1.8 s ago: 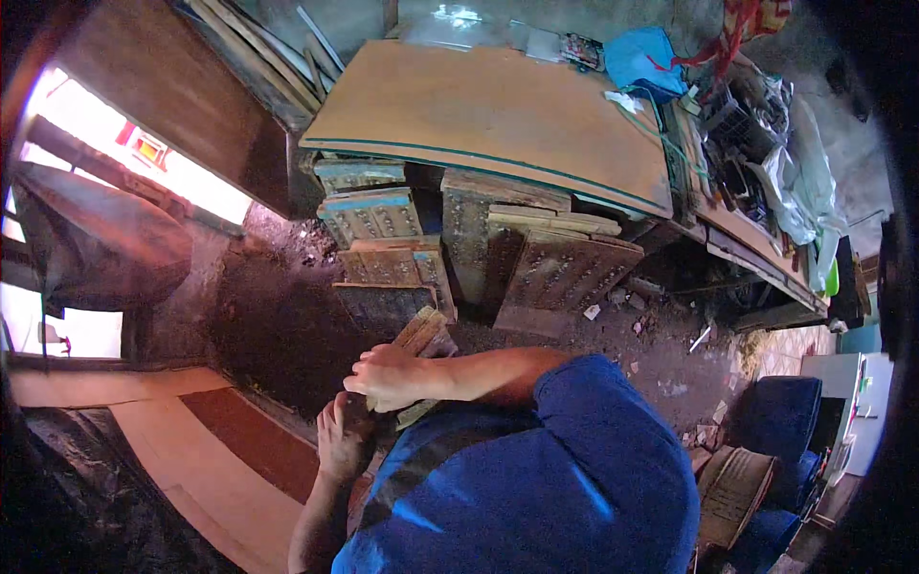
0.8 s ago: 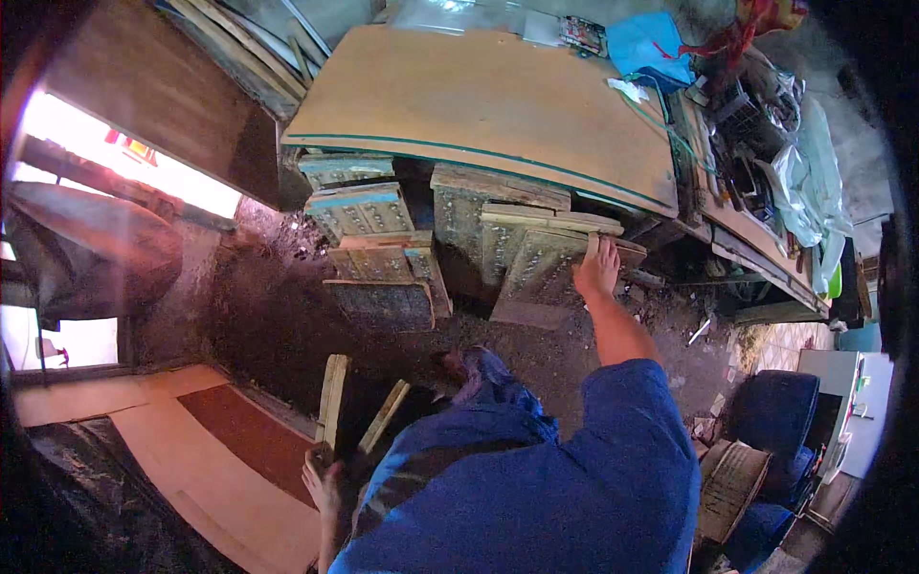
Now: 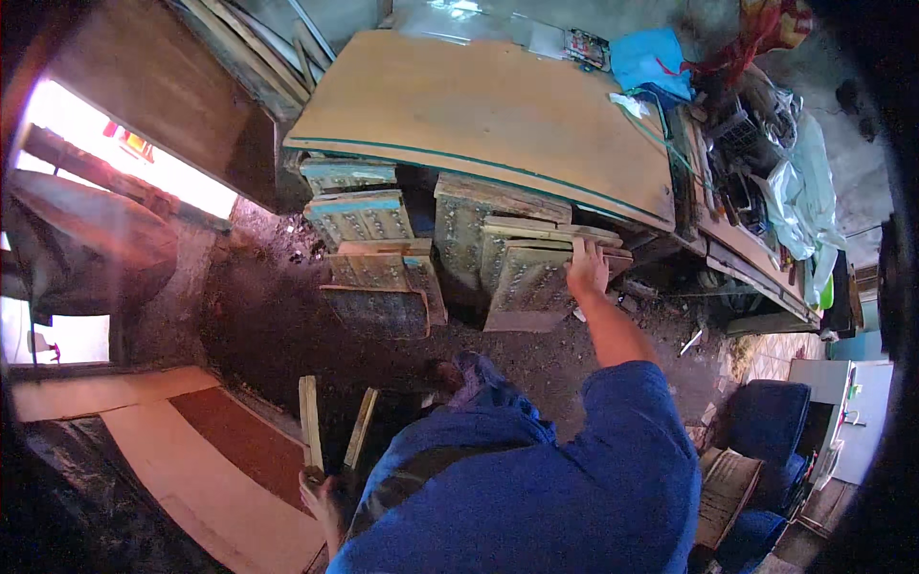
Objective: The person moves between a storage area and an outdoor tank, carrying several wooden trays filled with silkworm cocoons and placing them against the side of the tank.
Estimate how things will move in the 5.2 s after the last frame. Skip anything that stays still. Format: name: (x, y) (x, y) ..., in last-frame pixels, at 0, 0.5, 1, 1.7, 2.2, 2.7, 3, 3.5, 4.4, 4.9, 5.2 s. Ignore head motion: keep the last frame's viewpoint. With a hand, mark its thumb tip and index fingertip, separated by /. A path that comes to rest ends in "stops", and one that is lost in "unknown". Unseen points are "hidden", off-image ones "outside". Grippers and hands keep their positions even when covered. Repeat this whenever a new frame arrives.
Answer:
wooden cocoon tray with thick rim: (316, 428) (310, 432) (315, 441) (303, 425) (321, 349) (336, 331) (324, 343) (282, 388) (244, 457) (254, 455) (240, 453)
dark wooden cocoon tray: (363, 430) (356, 432) (361, 438) (346, 422) (363, 378) (372, 369) (362, 373) (327, 396) (280, 450) (277, 447) (256, 444)
wide brown wooden cocoon tray: (549, 284) (548, 285) (544, 285) (566, 335) (541, 374) (540, 371) (535, 369) (521, 342) (397, 332) (281, 341) (206, 334)
pale wooden cocoon tray: (511, 241) (511, 241) (506, 245) (538, 310) (524, 349) (522, 348) (512, 343) (497, 316) (387, 302) (281, 304) (218, 294)
left hand: (331, 479)/(310, 472) (330, 481)/(305, 473) (333, 491)/(307, 483) (312, 462)/(295, 458) (358, 362)/(344, 349) (369, 341)/(358, 326) (361, 342)/(351, 327) (288, 415)/(277, 405) (277, 494)/(265, 491) (286, 492)/(274, 489) (266, 482)/(260, 486)
right hand: (574, 261)/(576, 239) (577, 259)/(580, 226) (573, 254)/(576, 218) (573, 341)/(577, 307) (555, 391)/(554, 369) (551, 388)/(551, 367) (545, 385)/(545, 363) (543, 362)/(547, 340) (445, 341)/(451, 310) (320, 318)/(317, 282) (232, 300)/(228, 269)

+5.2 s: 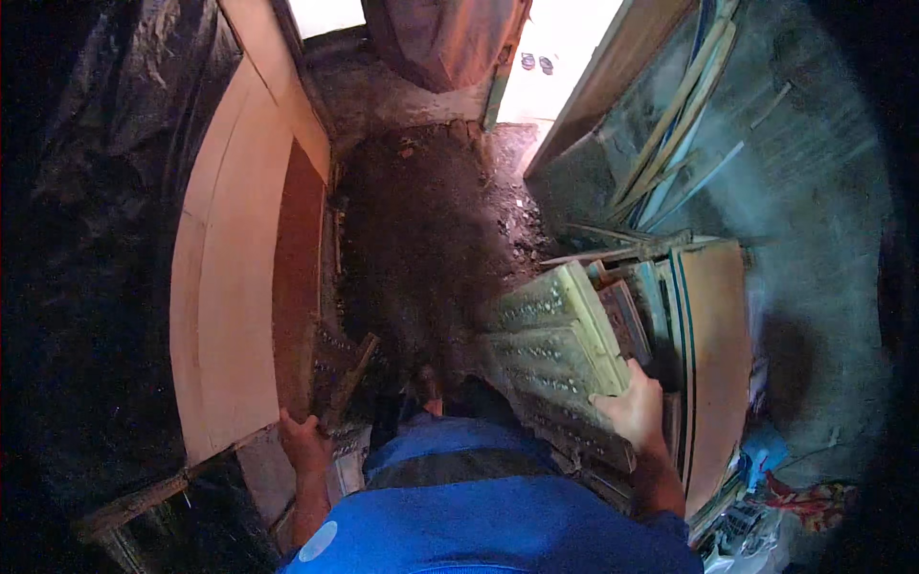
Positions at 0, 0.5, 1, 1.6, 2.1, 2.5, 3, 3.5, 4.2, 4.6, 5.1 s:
wooden cocoon tray with thick rim: (324, 370) (321, 359) (317, 321) (359, 175) (384, 123) (403, 106) (422, 92) (464, 72) (464, 88) (461, 96) (493, 76)
dark wooden cocoon tray: (356, 387) (360, 380) (367, 333) (395, 196) (414, 147) (427, 133) (443, 121) (481, 96) (484, 108) (482, 115) (511, 95)
wide brown wooden cocoon tray: (551, 385) (578, 282) (554, 177) (569, 98) (584, 69) (598, 74) (618, 92) (626, 106) (611, 116) stops
pale wooden cocoon tray: (554, 316) (545, 201) (543, 138) (564, 55) (590, 32) (597, 37) (617, 59) (630, 79) (621, 88) stops
left hand: (328, 430)/(315, 423) (329, 423)/(316, 414) (343, 394)/(322, 385) (357, 225)/(343, 221) (369, 166)/(359, 157) (391, 146)/(380, 132) (410, 126)/(402, 116) (443, 92)/(442, 80) (446, 102)/(437, 90) (441, 112)/(427, 99) (482, 94)/(478, 89)
right hand: (599, 397)/(622, 370) (598, 267)/(611, 236) (579, 192)/(588, 173) (591, 91)/(602, 85) (599, 57)/(612, 59) (604, 64)/(618, 61) (625, 84)/(636, 83) (639, 103)/(652, 105) (635, 113)/(650, 119) stops

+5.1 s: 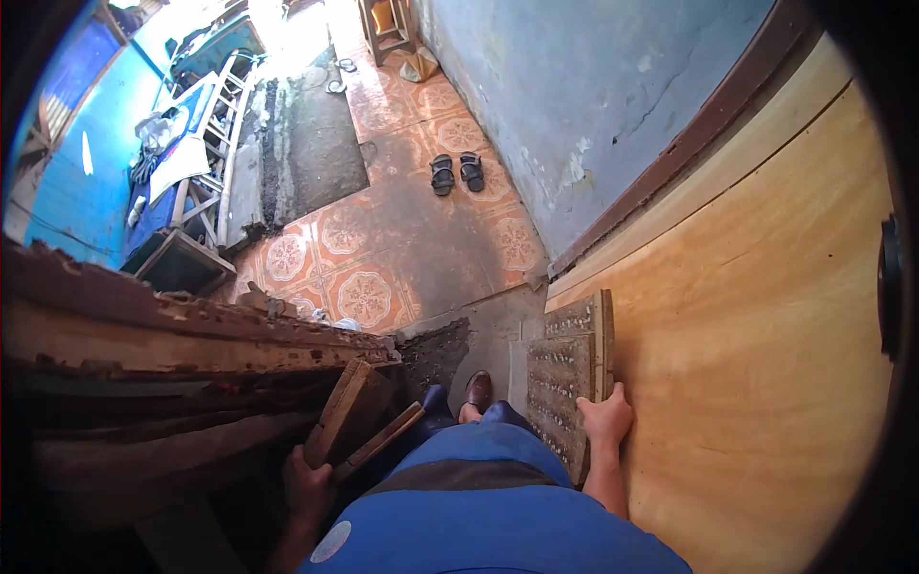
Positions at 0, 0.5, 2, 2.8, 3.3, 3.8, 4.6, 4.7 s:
wooden cocoon tray with thick rim: (349, 409) (371, 353) (307, 184) (273, 152) (232, 125) (223, 110) (222, 66) (219, 62)
dark wooden cocoon tray: (379, 442) (410, 382) (367, 189) (308, 145) (271, 118) (257, 100) (244, 63) (240, 59)
wide brown wooden cocoon tray: (560, 402) (559, 377) (503, 106) (435, 61) (372, 45) (343, 33) (319, 25) (314, 24)
pale wooden cocoon tray: (580, 324) (566, 311) (482, 75) (414, 42) (356, 35) (332, 25) (315, 21) (311, 19)
left hand: (333, 476)/(326, 470) (361, 431)/(351, 425) (334, 219)/(320, 212) (293, 164)/(284, 162) (251, 129)/(242, 129) (239, 109)/(231, 112) (226, 67)/(222, 66) (225, 63)/(220, 62)
right hand: (585, 401)/(613, 391) (583, 382)/(608, 368) (522, 96)/(533, 86) (449, 40)/(457, 33) (384, 30)/(392, 23) (354, 19)/(360, 12) (327, 18)/(334, 13) (323, 16)/(329, 11)

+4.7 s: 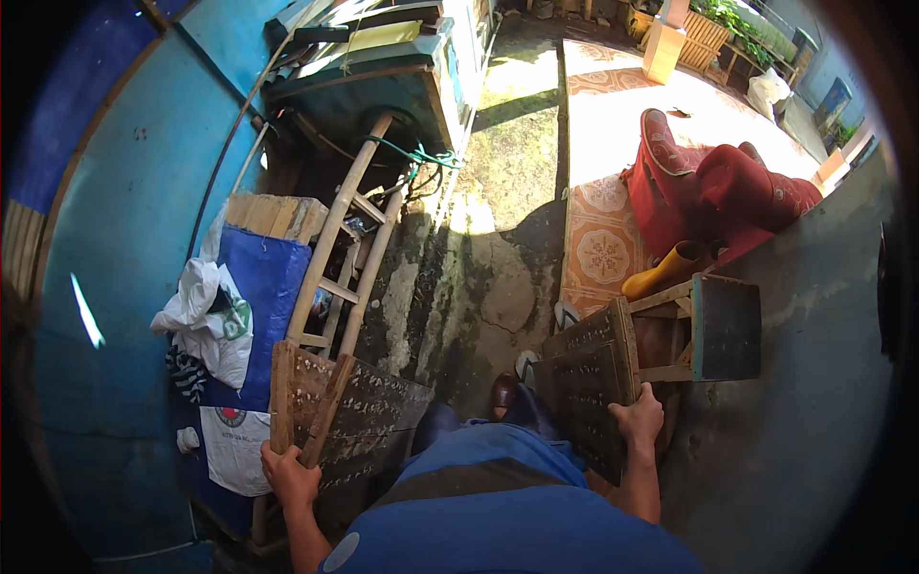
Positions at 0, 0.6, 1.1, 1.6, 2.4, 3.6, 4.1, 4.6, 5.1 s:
wooden cocoon tray with thick rim: (299, 393) (376, 216) (432, 140) (457, 76) (472, 45) (480, 29) (485, 22) (497, 15) (502, 12)
dark wooden cocoon tray: (362, 420) (415, 241) (457, 163) (491, 96) (498, 49) (499, 29) (503, 22) (514, 16) (519, 13)
wide brown wooden cocoon tray: (586, 402) (595, 243) (607, 161) (599, 84) (573, 22) outside outside outside outside
pale wooden cocoon tray: (592, 334) (612, 216) (620, 153) (598, 95) (571, 26) (517, 1) (505, 4) (501, 8) (484, 9)
left hand: (317, 470)/(303, 458) (371, 283)/(366, 274) (411, 177)/(409, 167) (448, 96)/(442, 89) (475, 55)/(472, 51) (497, 27)/(493, 28) (509, 20)/(503, 19) (528, 10)/(518, 9) (535, 5)/(528, 5)
right hand: (617, 407)/(641, 393) (643, 265)/(669, 258) (643, 179)/(665, 176) (623, 109)/(636, 107) (600, 28)/(609, 25) outside outside (504, 0)/(503, 2) (487, 1)/(479, 2)

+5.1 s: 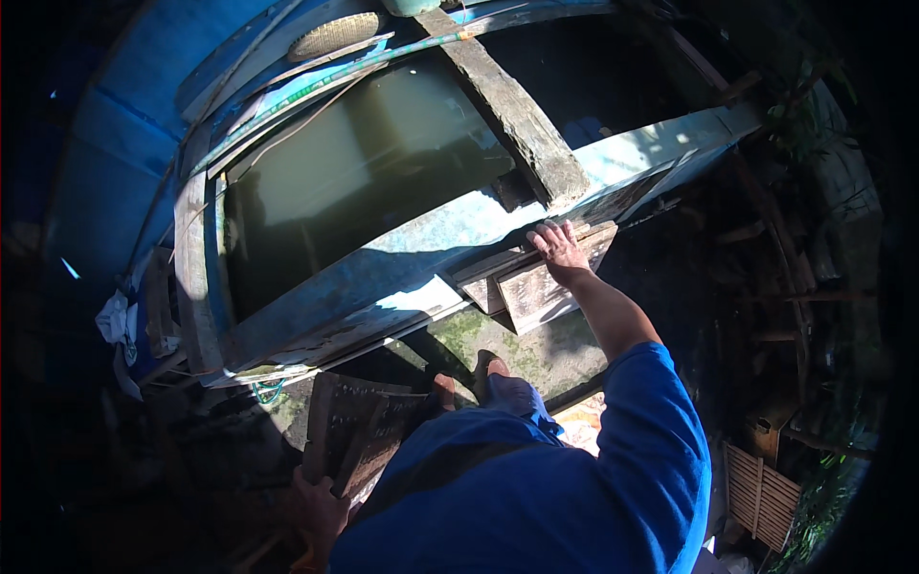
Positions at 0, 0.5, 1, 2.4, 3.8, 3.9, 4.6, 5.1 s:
wooden cocoon tray with thick rim: (336, 420) (338, 417) (338, 414) (347, 398) (417, 339) (420, 344) (434, 347) (442, 320)
dark wooden cocoon tray: (376, 442) (375, 438) (373, 436) (385, 424) (405, 381) (407, 383) (434, 406) (428, 411)
wide brown wooden cocoon tray: (554, 281) (551, 279) (549, 276) (595, 267) (575, 259) stops
left hand: (341, 499)/(329, 486) (343, 492)/(332, 480) (338, 488)/(326, 474) (340, 473)/(333, 461) (373, 384)/(374, 378) (375, 387)/(375, 382) (400, 426)/(395, 423) (399, 434)/(400, 427)

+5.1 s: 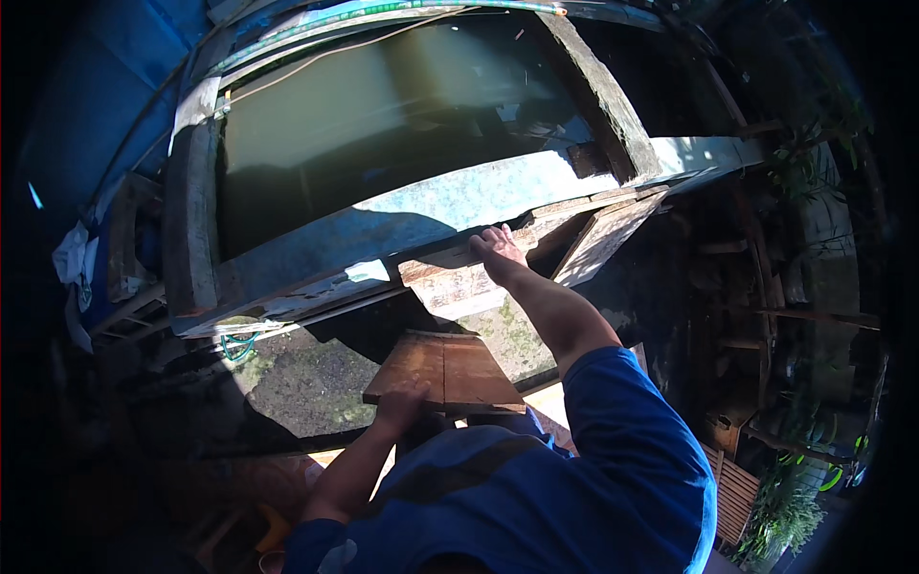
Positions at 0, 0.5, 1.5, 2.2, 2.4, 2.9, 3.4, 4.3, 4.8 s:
dark wooden cocoon tray: (445, 373) (470, 363) (517, 302) (510, 283) (510, 283) (510, 283) hidden hidden hidden
left hand: (423, 397)/(425, 388) (450, 382)/(460, 367) (389, 440)/(364, 423) (373, 457)/(359, 447) (361, 456)/(353, 450) (344, 473)/(341, 471) (373, 499)/(378, 500) (294, 488)/(303, 487) (156, 486)/(157, 485)
right hand: (487, 251)/(472, 242) (482, 379)/(472, 360) (538, 277)/(527, 266) (530, 395)/(543, 394) (518, 374)/(532, 373) (346, 376)/(346, 358) (338, 350)/(342, 342) (233, 357)/(236, 349) (108, 427)/(125, 445)

